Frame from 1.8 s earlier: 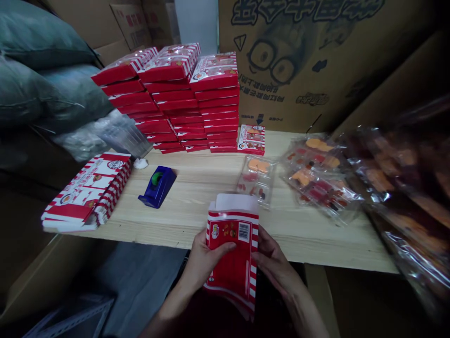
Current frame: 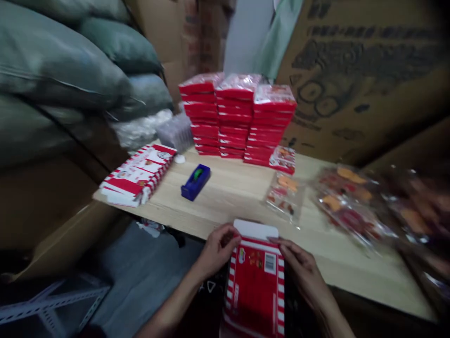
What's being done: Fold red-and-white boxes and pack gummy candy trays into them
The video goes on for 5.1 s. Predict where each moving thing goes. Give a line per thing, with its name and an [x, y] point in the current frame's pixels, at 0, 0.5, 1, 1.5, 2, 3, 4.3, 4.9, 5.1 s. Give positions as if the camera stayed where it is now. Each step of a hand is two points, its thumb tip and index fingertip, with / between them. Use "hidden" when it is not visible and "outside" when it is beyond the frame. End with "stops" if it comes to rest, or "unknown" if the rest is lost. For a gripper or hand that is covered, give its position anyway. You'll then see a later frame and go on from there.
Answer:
red-and-white striped candy box: [255, 282] [266, 277] [270, 285] [270, 279] [271, 278] [265, 258] [265, 288] [273, 283] [272, 280]
left hand: [241, 240]/[241, 243] [255, 231]/[257, 220] [257, 234]/[264, 227] [256, 243]/[256, 221] [249, 272]/[251, 248] [250, 226]/[248, 223] [248, 241]/[257, 239] [263, 237]/[267, 231] [267, 238]/[272, 231]
right hand: [279, 249]/[271, 241] [288, 240]/[287, 220] [291, 246]/[286, 239] [289, 244]/[284, 233] [298, 316]/[283, 285] [289, 237]/[281, 227] [289, 251]/[282, 248] [287, 245]/[275, 235] [285, 244]/[273, 233]

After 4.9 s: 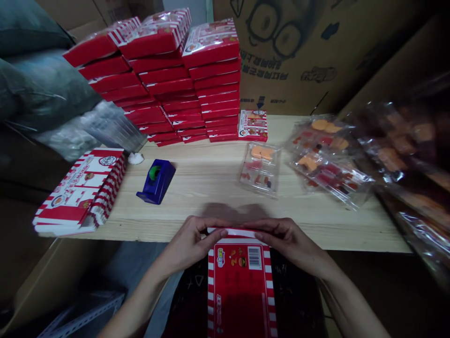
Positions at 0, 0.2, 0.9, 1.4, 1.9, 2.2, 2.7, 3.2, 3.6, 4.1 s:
red-and-white striped candy box: [240, 284] [239, 283] [238, 292] [234, 291] [231, 292] [229, 292] [238, 290] [231, 292] [231, 295] [233, 299]
left hand: [227, 232]/[234, 220] [232, 232]/[239, 220] [244, 235]/[244, 236] [242, 233]/[247, 234] [237, 233]/[239, 238] [245, 234]/[237, 241] [212, 236]/[219, 226] [210, 232]/[214, 234] [203, 244]/[211, 237] [208, 261]/[212, 246]
right hand: [254, 234]/[242, 223] [251, 234]/[240, 223] [259, 237]/[243, 221] [255, 238]/[244, 220] [254, 235]/[240, 220] [250, 247]/[238, 220] [264, 242]/[254, 223] [258, 248]/[248, 227] [256, 248]/[246, 229] [256, 251]/[246, 234]

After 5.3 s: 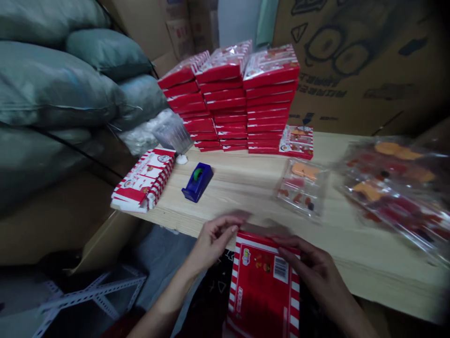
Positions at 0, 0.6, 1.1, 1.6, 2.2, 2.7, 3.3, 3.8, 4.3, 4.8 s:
red-and-white striped candy box: [264, 286] [265, 284] [266, 282] [253, 273] [261, 289] [285, 261] [269, 224] [283, 227] [320, 249] [320, 249]
clear wrapped gummy candy tray: [302, 187] [302, 187] [302, 187] [302, 187] [302, 187] [302, 187] [302, 187] [283, 169] [273, 230] [206, 218]
left hand: [234, 225]/[240, 219] [190, 182]/[188, 187] [185, 198]/[185, 202] [254, 257]/[224, 217] [255, 256]/[264, 244] [259, 261]/[248, 217] [269, 185]/[266, 180] [267, 165]/[265, 168] [242, 211]/[233, 215] [199, 230]/[193, 220]

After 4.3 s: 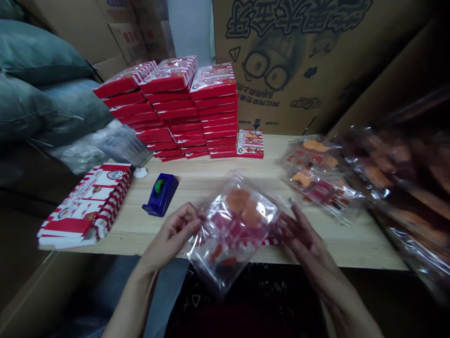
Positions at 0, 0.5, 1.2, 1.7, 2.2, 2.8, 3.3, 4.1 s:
red-and-white striped candy box: [271, 238] [271, 238] [246, 222] [246, 225] [246, 226] [251, 228] [249, 231] [233, 237]
clear wrapped gummy candy tray: [231, 232] [169, 235] [162, 241] [171, 234] [181, 236] [191, 237] [196, 233] hidden
left hand: [202, 220]/[194, 226] [162, 250]/[155, 240] [159, 245]/[155, 237] [165, 239]/[162, 229] unknown
right hand: [286, 234]/[290, 202] [229, 242]/[245, 197] [241, 242]/[229, 202] [241, 246]/[228, 205] [240, 248]/[225, 206] [238, 246]/[226, 207] [236, 250]/[224, 210] [219, 251]/[216, 209]

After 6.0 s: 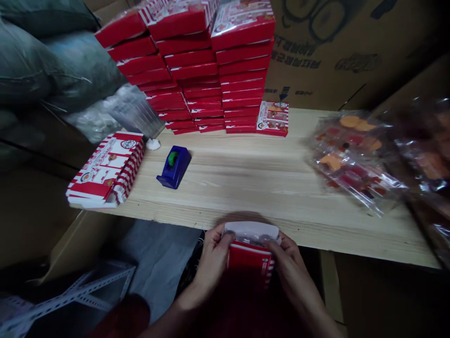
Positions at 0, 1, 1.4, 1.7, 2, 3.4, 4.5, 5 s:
red-and-white striped candy box: [249, 263] [249, 262] [248, 267] [247, 264] [246, 261] [242, 279] [242, 287] [240, 286]
left hand: [239, 234]/[241, 240] [233, 233]/[237, 227] [229, 239]/[239, 234] [227, 250]/[238, 237] [232, 227]/[239, 220] [237, 233]/[248, 233] [230, 237]/[244, 231] [227, 240]/[239, 235]
right hand: [264, 235]/[259, 225] [269, 239]/[264, 230] [274, 248]/[265, 240] [267, 253]/[260, 243] [267, 231]/[261, 223] [261, 239]/[252, 229] [264, 242]/[253, 234] [248, 239]/[253, 243]

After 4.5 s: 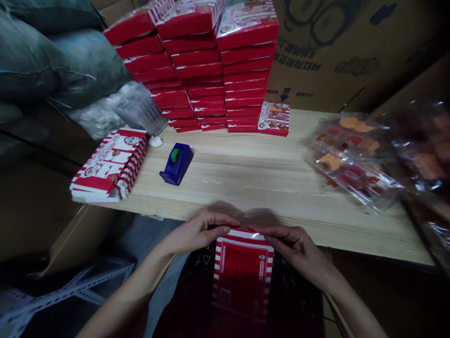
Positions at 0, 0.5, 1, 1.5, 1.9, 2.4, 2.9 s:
red-and-white striped candy box: [243, 277] [241, 276] [241, 268] [246, 248] [243, 248] [234, 252] hidden
left hand: [232, 230]/[245, 225] [229, 233]/[241, 228] [230, 234]/[237, 220] [205, 191]/[204, 179] [172, 168]/[168, 172] [163, 174]/[166, 176] [166, 187]/[166, 189]
right hand: [264, 235]/[254, 228] [249, 232]/[254, 236] [262, 240]/[250, 228] [259, 229]/[250, 220] [261, 236]/[250, 225] [252, 240]/[243, 229] unknown

